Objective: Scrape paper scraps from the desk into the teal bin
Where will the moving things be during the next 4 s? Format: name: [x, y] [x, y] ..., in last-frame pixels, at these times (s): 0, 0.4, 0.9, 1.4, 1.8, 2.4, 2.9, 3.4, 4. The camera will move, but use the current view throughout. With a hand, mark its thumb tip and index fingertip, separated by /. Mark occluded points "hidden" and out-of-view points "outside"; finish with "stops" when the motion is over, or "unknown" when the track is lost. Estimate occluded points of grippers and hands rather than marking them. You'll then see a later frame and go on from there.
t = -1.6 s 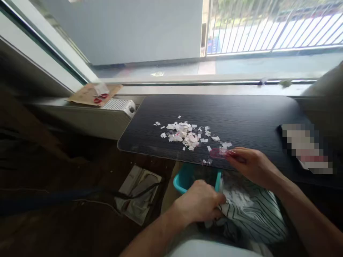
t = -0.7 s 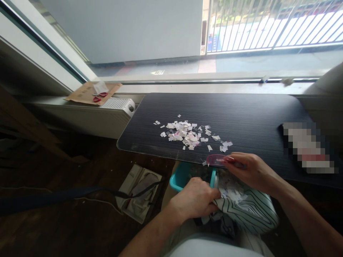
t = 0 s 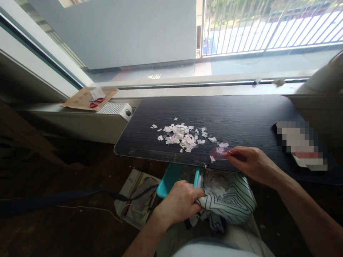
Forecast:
translucent red comb: [224, 153] [229, 159] [238, 146] [231, 146] [240, 145] [239, 152] [239, 153] [234, 151] [236, 153]
left hand: [200, 203]/[198, 203] [193, 204]/[192, 206] [195, 204]/[195, 207] [197, 203]/[197, 205] [198, 203]/[198, 205] [198, 202]/[198, 204] [199, 204]/[199, 205] stops
right hand: [228, 158]/[230, 162] [235, 163]/[242, 171] [242, 153]/[240, 156] [237, 151]/[235, 154] [243, 150]/[240, 151] [243, 156]/[240, 158] [245, 160]/[241, 161] [239, 156]/[236, 156] [241, 160]/[237, 161]

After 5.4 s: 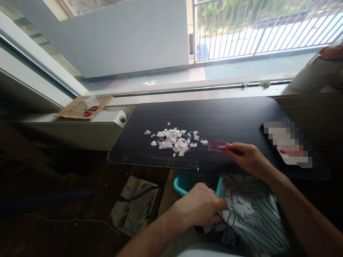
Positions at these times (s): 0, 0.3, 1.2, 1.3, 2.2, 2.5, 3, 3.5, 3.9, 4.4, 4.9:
translucent red comb: [222, 146] [214, 141] [212, 150] [223, 146] [206, 158] [220, 149] [220, 166] [215, 164] [209, 162] [216, 166] [217, 161]
teal plastic bin: [197, 184] [197, 185] [198, 185] [199, 185] [197, 186] [194, 189] [193, 189] [191, 189] [190, 188] [186, 187] [185, 186]
container lined with striped bag: [251, 211] [250, 210] [251, 209] [252, 209] [250, 210] [248, 210] [249, 213] [246, 213] [245, 212] [239, 208] [237, 206]
left hand: [221, 217]/[216, 212] [222, 218]/[217, 213] [223, 220]/[217, 214] [223, 220]/[218, 213] [221, 220]/[216, 214] [219, 225]/[213, 221] [218, 224]/[212, 220] [215, 223]/[211, 219] [213, 222]/[209, 218] [208, 217]/[204, 215] [208, 218]/[204, 215]
right hand: [225, 151]/[225, 154] [218, 144]/[218, 148] [217, 152]/[219, 157] [225, 152]/[225, 155] [211, 162]/[211, 166] [223, 155]/[222, 155] [226, 169]/[229, 173] [220, 167]/[221, 172] [215, 166]/[217, 170] [222, 169]/[226, 175] [220, 167]/[222, 171]

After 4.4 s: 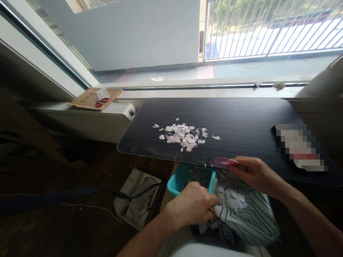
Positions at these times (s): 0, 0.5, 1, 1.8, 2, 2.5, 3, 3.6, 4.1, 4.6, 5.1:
translucent red comb: [224, 163] [225, 158] [215, 149] [222, 139] [220, 143] [214, 140] [216, 142] [225, 135] [226, 146] [233, 157] [226, 150]
teal plastic bin: [191, 181] [190, 180] [181, 179] [177, 178] [179, 178] stops
container lined with striped bag: [245, 205] [243, 203] [229, 198] [223, 195] [225, 197] stops
left hand: [213, 211]/[209, 209] [213, 211]/[208, 208] [202, 207]/[199, 204] [198, 203]/[196, 202] [200, 203]/[197, 204] [200, 205]/[198, 204] stops
right hand: [230, 166]/[233, 172] [228, 164]/[229, 168] [220, 154]/[220, 156] [224, 142]/[225, 144] [225, 146]/[225, 148] [217, 144]/[218, 148] [222, 146]/[224, 152] [230, 140]/[229, 143] [232, 148]/[229, 151] [238, 159]/[236, 163] [233, 156]/[231, 159]

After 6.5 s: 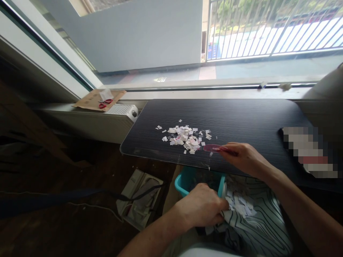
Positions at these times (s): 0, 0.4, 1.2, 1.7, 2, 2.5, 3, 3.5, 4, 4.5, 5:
translucent red comb: [215, 148] [210, 144] [212, 149] [211, 147] [213, 154] [219, 150] [221, 158] [216, 160] [213, 151] [214, 149] [212, 154]
right hand: [221, 152]/[221, 157] [215, 148]/[215, 152] [215, 150]/[217, 156] [214, 147]/[217, 153] [216, 154]/[219, 159] [222, 157]/[223, 161] [227, 162]/[226, 164] [220, 166]/[219, 168] [217, 156]/[214, 156] [219, 154]/[217, 154] [217, 160]/[215, 162]

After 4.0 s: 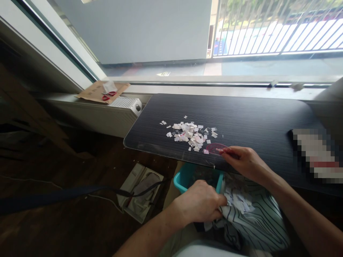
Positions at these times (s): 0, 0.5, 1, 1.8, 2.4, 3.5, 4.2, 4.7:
translucent red comb: [219, 149] [220, 147] [217, 152] [224, 149] [237, 162] [213, 129] [222, 130] [214, 126]
teal plastic bin: [198, 180] [198, 179] [198, 179] [193, 179] [175, 179] [171, 182] [180, 184] [186, 178]
container lined with striped bag: [252, 208] [252, 208] [252, 208] [246, 206] [223, 196] [217, 194] [227, 198] [231, 195]
left hand: [220, 212]/[216, 207] [221, 211]/[217, 206] [220, 211]/[217, 205] [216, 211]/[212, 206] [194, 203]/[192, 206] [189, 206]/[190, 209] [198, 210]/[201, 212] [203, 200]/[205, 204]
right hand: [222, 154]/[219, 154] [225, 153]/[223, 153] [223, 158]/[220, 160] [227, 154]/[226, 157] [245, 167]/[246, 173] [215, 132]/[213, 137] [225, 133]/[221, 137] [218, 126]/[215, 133]

